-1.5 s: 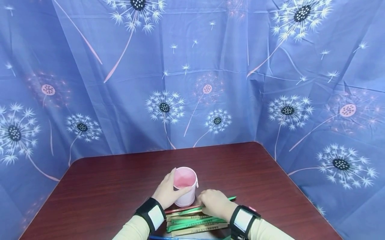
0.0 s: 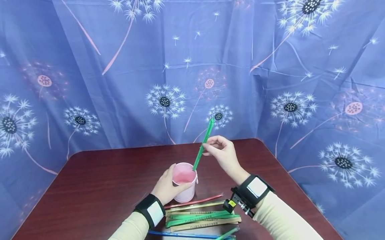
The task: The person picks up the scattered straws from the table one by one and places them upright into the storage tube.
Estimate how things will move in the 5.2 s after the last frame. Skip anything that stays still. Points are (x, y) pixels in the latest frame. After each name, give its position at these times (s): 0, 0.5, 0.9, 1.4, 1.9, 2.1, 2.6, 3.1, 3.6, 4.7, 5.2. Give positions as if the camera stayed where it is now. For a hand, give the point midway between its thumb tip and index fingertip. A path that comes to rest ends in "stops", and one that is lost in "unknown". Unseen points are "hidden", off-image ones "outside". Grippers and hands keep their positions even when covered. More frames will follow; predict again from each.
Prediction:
green paper-wrapped straw: (203, 145) (200, 157) (198, 164) (197, 167) (188, 162) stops
red straw in clear wrapper: (190, 203) (190, 203) (190, 203) (190, 203) (190, 203) (190, 203) (190, 203) (190, 203) (192, 209) (195, 184) (194, 169)
right hand: (206, 145) (204, 156) (201, 164) (199, 171) (190, 176) (187, 176) (188, 176) (188, 177) (188, 177) (214, 151) (208, 153)

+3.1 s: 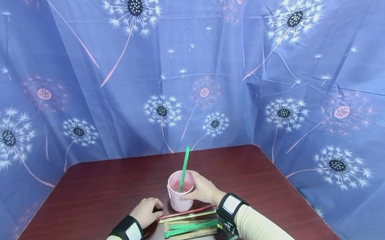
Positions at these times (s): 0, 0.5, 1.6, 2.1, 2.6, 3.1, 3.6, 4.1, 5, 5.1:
red straw in clear wrapper: (188, 212) (189, 214) (190, 189) (188, 174) (191, 170) (195, 168) (204, 161) (209, 151) (193, 164) (192, 166)
left hand: (164, 210) (166, 223) (161, 202) (165, 196) (171, 194) (176, 193) (180, 186) stops
right hand: (185, 184) (185, 184) (210, 156) (204, 159) (202, 160) (204, 159) (214, 150) (219, 140) (198, 156) (196, 159)

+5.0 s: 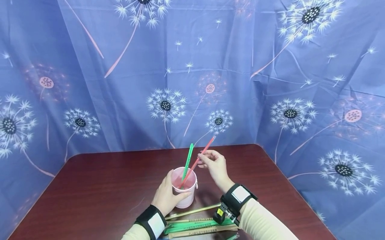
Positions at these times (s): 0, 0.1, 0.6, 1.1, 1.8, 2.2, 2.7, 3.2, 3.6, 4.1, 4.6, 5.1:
yellow straw in clear wrapper: (195, 211) (195, 211) (195, 211) (195, 211) (195, 211) (192, 205) (188, 181) (184, 175) (181, 175) (167, 166) (159, 154) (166, 164)
left hand: (185, 181) (184, 181) (184, 181) (184, 181) (183, 181) (172, 173) (161, 160) (181, 166) (180, 166) (165, 157) (157, 146) (167, 159)
right hand: (201, 154) (200, 157) (199, 158) (199, 169) (212, 208) (215, 206) (205, 193) (195, 193) (192, 194) (191, 181) (183, 182) (184, 182)

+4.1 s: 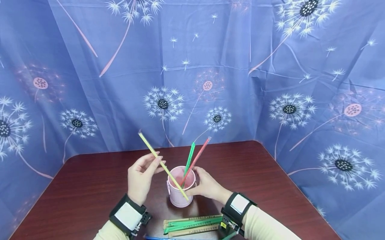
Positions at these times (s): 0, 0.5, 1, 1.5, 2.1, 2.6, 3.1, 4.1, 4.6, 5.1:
yellow straw in clear wrapper: (164, 166) (156, 154) (163, 163) (167, 169) (163, 168) stops
brown paper-wrapped straw: (194, 219) (194, 219) (194, 219) (194, 219) (194, 219) (194, 219) (194, 219) (195, 220) (201, 213) (196, 189)
left hand: (162, 156) (154, 145) (164, 158) (169, 166) (168, 166) (177, 177) (181, 179) (181, 180) (174, 176) (168, 177)
right hand: (189, 180) (182, 181) (183, 181) (183, 181) (184, 182) (184, 181) (184, 179) (203, 220) (206, 214) (200, 192)

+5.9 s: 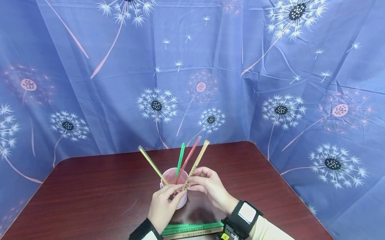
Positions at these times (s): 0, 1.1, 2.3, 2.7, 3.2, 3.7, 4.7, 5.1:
brown paper-wrapped straw: (194, 167) (199, 156) (184, 168) stops
green paper-wrapped straw: (191, 229) (191, 229) (191, 229) (191, 229) (191, 229) (192, 224) (191, 200) (176, 184)
left hand: (186, 190) (171, 180) (175, 181) (175, 182) (175, 181) (175, 181) (156, 175) (171, 177)
right hand: (193, 177) (217, 143) (193, 163) (192, 170) (201, 218) (204, 226) (201, 203) (188, 192)

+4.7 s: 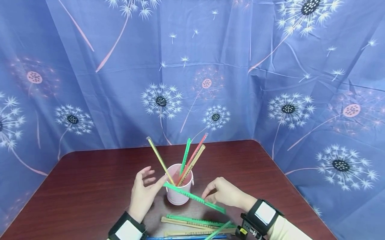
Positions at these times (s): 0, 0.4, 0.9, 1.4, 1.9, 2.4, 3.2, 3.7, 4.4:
green paper-wrapped straw: (195, 198) (180, 182) (167, 178) (152, 166) (151, 163) (161, 171) stops
green paper-wrapped straw: (198, 221) (198, 221) (198, 221) (198, 221) (198, 221) (198, 221) (198, 221) (198, 221) (198, 209)
left hand: (160, 172) (176, 174) (166, 170) (150, 155) (151, 155) (165, 169) (173, 179) (175, 181) (160, 175)
right hand: (205, 201) (192, 190) (192, 182) (183, 177) (182, 178) (182, 177) (188, 180) (197, 220) (199, 210)

